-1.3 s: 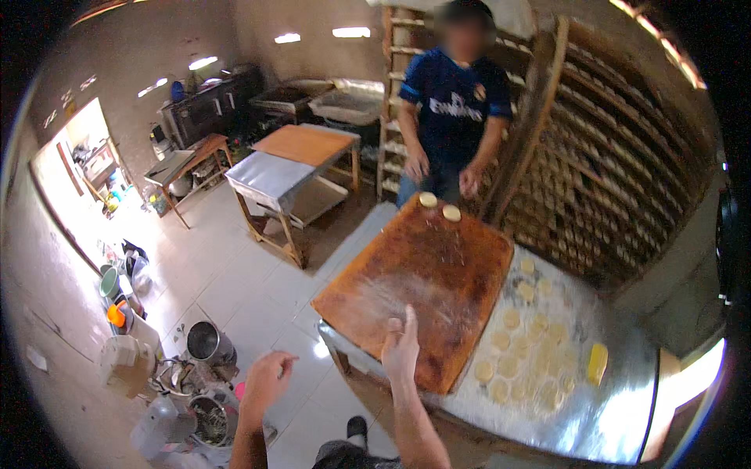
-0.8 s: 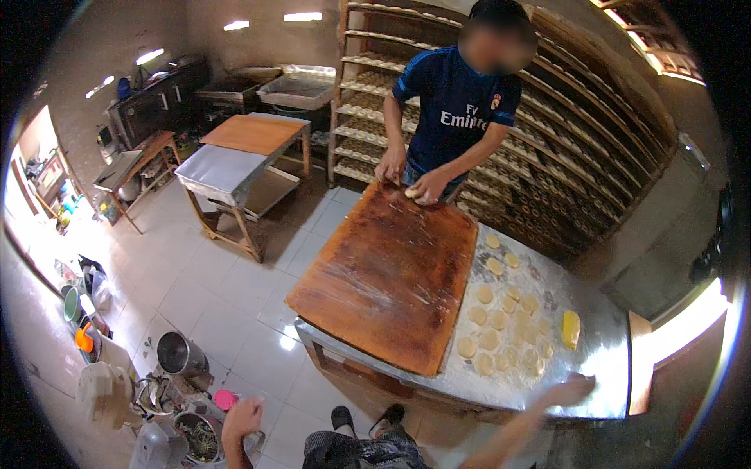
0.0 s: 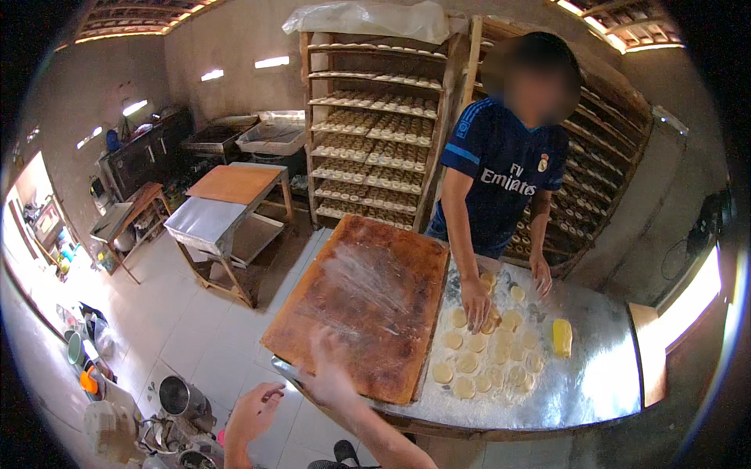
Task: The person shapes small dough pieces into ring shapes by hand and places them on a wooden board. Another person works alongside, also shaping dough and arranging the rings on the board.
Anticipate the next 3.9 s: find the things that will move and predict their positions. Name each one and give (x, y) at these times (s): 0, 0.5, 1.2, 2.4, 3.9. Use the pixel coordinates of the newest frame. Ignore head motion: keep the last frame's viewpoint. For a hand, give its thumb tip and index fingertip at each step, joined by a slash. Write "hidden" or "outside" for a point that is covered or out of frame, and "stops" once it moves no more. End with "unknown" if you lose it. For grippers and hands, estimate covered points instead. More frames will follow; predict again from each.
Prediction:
pale dough piece: (516, 376) (516, 376) (516, 376) (507, 377) (425, 373)
left hand: (275, 401)/(279, 393) (337, 442)/(336, 446) (340, 456)/(338, 454) (510, 383)/(499, 379) (423, 379)/(420, 376)
right hand: (306, 379)/(309, 354) (504, 409)/(509, 400) (522, 404)/(527, 398) (502, 383)/(508, 365) (442, 370)/(425, 360)

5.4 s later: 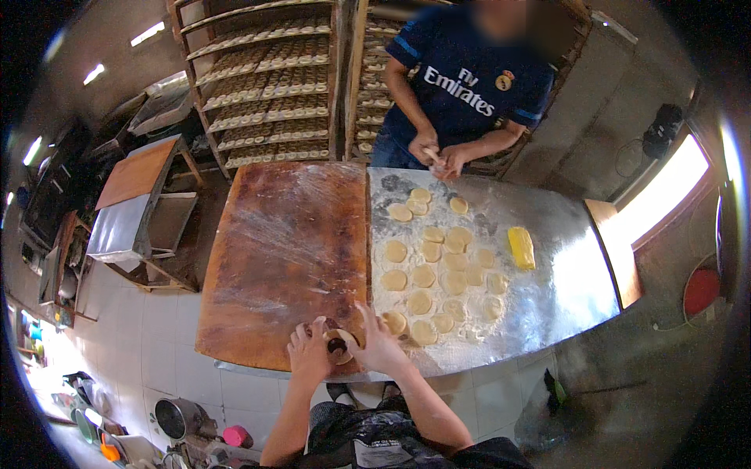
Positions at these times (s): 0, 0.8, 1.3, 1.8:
pale dough piece: (424, 332) (440, 342) (426, 342) (390, 330)
left hand: (332, 348)/(320, 319) (440, 348)/(433, 339) (420, 346)/(410, 327) (389, 335)/(386, 331)
right hand: (360, 343)/(369, 307) (437, 341)/(444, 312) (440, 326)/(427, 315) (408, 318)/(383, 306)

